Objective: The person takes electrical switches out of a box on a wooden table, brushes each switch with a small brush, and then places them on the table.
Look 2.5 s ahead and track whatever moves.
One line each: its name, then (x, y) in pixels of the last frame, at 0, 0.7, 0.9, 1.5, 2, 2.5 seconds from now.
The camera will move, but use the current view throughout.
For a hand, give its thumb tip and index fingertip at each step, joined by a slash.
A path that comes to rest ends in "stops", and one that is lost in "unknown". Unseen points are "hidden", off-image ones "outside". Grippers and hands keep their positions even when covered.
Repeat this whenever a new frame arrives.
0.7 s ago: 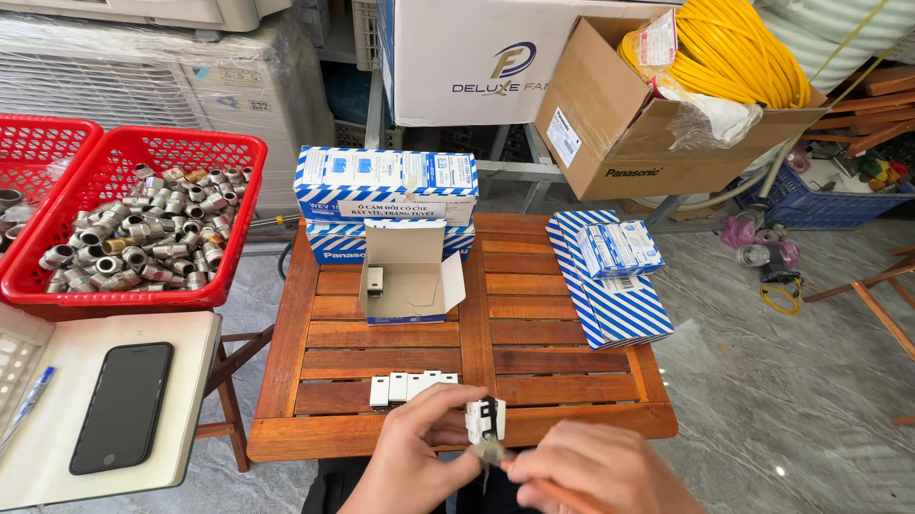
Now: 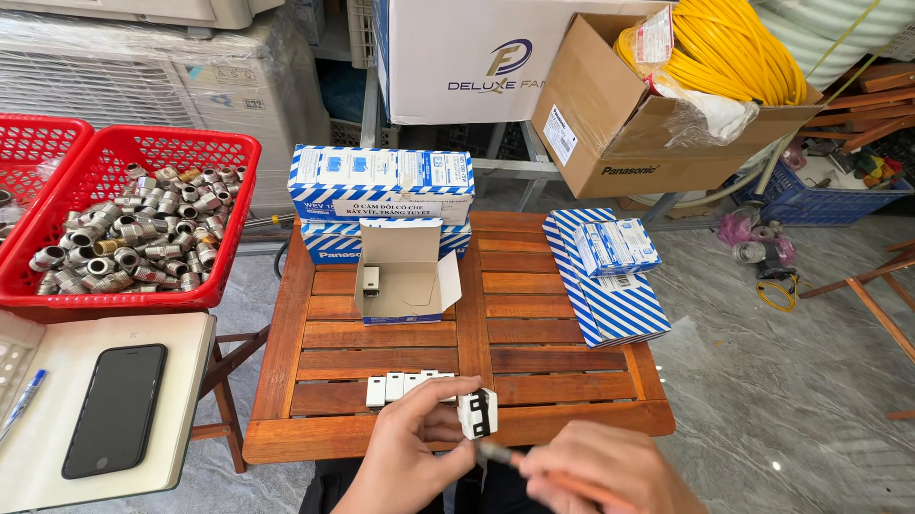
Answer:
small orange-handled brush: (559, 478) (558, 455) (557, 449) (585, 457) (590, 462) (597, 470)
right hand: (529, 468)/(528, 460) (520, 439)/(514, 439) (521, 435)/(512, 430) (546, 445)/(542, 434) (552, 450)/(549, 440) (561, 459)/(554, 446)

